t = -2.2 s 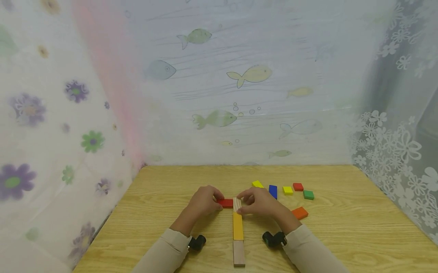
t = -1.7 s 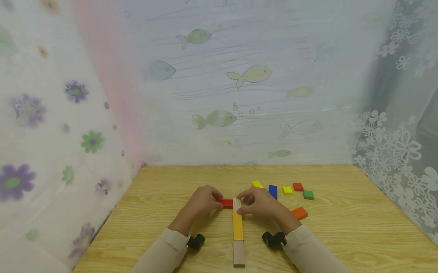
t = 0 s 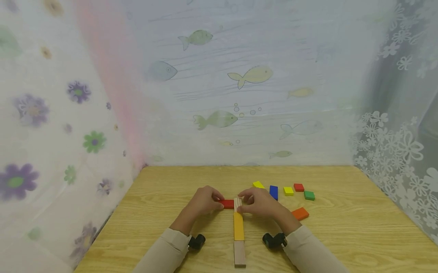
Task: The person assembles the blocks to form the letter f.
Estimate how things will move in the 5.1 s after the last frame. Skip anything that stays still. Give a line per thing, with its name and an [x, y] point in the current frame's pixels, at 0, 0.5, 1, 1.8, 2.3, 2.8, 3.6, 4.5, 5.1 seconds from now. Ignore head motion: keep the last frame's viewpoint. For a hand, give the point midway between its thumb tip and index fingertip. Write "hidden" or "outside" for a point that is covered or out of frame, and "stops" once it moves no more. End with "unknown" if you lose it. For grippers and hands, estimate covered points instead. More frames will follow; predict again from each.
long yellow block: [259, 185] [259, 185] [259, 185] [260, 187] [259, 187] [259, 188] [260, 189] [257, 192] [255, 196]
right hand: [235, 203] [240, 196] [252, 189] [258, 189] [260, 188] [260, 189] [261, 188] [259, 191] [257, 196]

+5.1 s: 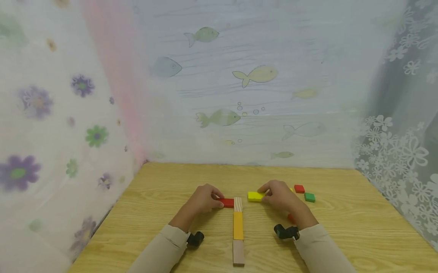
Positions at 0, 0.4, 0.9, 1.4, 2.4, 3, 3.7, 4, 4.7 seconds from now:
right hand: [258, 196] [256, 199] [255, 201] stops

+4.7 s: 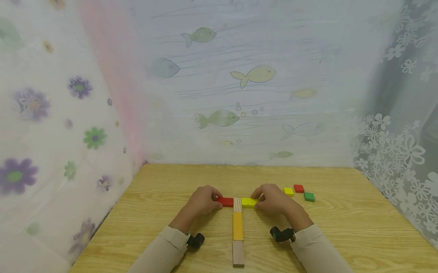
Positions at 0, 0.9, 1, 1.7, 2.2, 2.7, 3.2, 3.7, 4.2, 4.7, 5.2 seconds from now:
long blue block: hidden hidden [272, 195] [272, 195] [273, 195] [273, 195] [269, 192] [261, 187] [251, 182] [243, 182] [238, 186]
right hand: [251, 202] [259, 192] [261, 191] [272, 189] [272, 195] [272, 195] [268, 191] [259, 186] [250, 182] [242, 182] [238, 185]

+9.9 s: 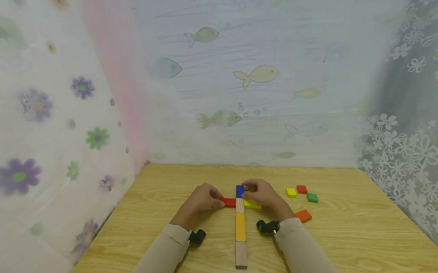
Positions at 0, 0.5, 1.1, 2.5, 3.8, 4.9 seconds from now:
right hand: [239, 189] [239, 190] [240, 188] [281, 202] [303, 211] [302, 214]

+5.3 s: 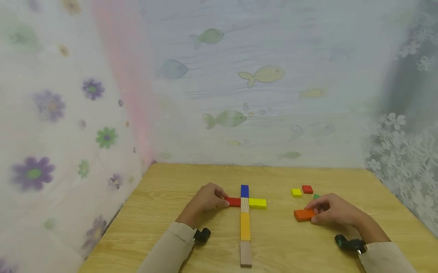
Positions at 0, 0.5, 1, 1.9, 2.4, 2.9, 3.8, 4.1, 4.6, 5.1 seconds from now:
long red-orange block: [305, 215] [299, 207] [287, 198] [270, 184] [266, 181] [261, 178] [256, 181] [256, 182] [255, 181] [252, 180]
right hand: [307, 213] [301, 208] [288, 199] [272, 185] [266, 181] [261, 179] [256, 182] stops

